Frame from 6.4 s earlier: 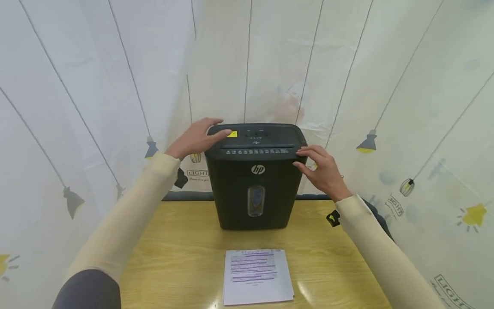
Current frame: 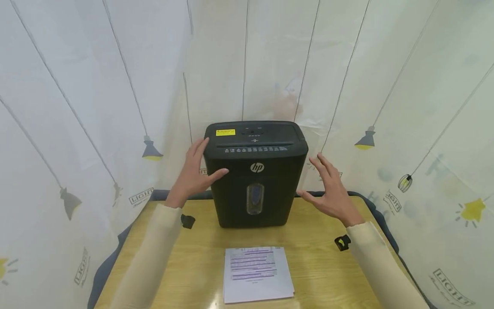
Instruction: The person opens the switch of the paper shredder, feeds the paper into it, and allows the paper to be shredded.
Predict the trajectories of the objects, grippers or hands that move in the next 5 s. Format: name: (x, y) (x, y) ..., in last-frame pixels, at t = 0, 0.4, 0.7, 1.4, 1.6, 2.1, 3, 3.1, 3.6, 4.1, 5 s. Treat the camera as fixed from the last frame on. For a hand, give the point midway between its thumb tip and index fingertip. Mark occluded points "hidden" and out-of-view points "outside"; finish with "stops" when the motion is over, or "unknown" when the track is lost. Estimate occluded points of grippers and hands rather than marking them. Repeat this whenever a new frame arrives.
left hand: (220, 154) (214, 176) (220, 197) (232, 230) (236, 237) (244, 257) (245, 268) (245, 269) (245, 270) (244, 265) (233, 259)
right hand: (303, 175) (302, 188) (297, 200) (283, 226) (279, 235) (272, 254) (269, 261) (269, 261) (268, 257) (270, 251) (277, 252)

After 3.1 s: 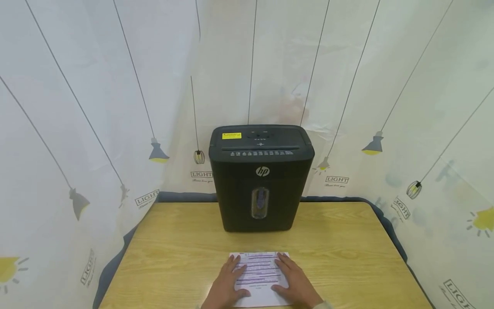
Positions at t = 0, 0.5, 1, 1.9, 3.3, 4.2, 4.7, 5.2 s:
paper sheet with purple highlighted text: (261, 279) (261, 279) (262, 278) (262, 279) (262, 248) (262, 221) (263, 205) (262, 186)
left hand: (249, 273) (249, 274) (247, 270) (237, 263) (238, 234) (235, 210) (233, 197) (233, 178)
right hand: (274, 266) (272, 262) (274, 256) (281, 257) (286, 232) (286, 208) (288, 194) (291, 176)

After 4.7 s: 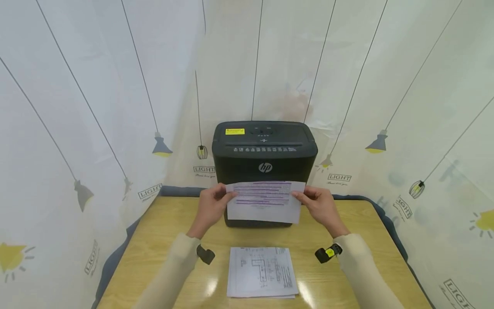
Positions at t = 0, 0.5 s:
paper sheet with purple highlighted text: (265, 202) (265, 183)
left hand: (235, 193) (235, 174)
right hand: (290, 191) (293, 174)

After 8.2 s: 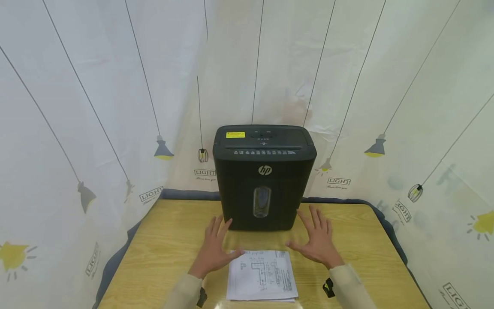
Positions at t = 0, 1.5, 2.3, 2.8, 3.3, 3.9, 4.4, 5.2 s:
paper sheet with hand-drawn diagram: (262, 275) (262, 275) (262, 275) (260, 273) (261, 271) (261, 265) (261, 256) (260, 235)
left hand: (238, 230) (249, 276) (250, 283) (246, 289) (243, 277) (242, 268) (237, 252) (236, 221)
right hand: (292, 223) (269, 274) (268, 276) (269, 274) (277, 271) (284, 260) (286, 247) (287, 219)

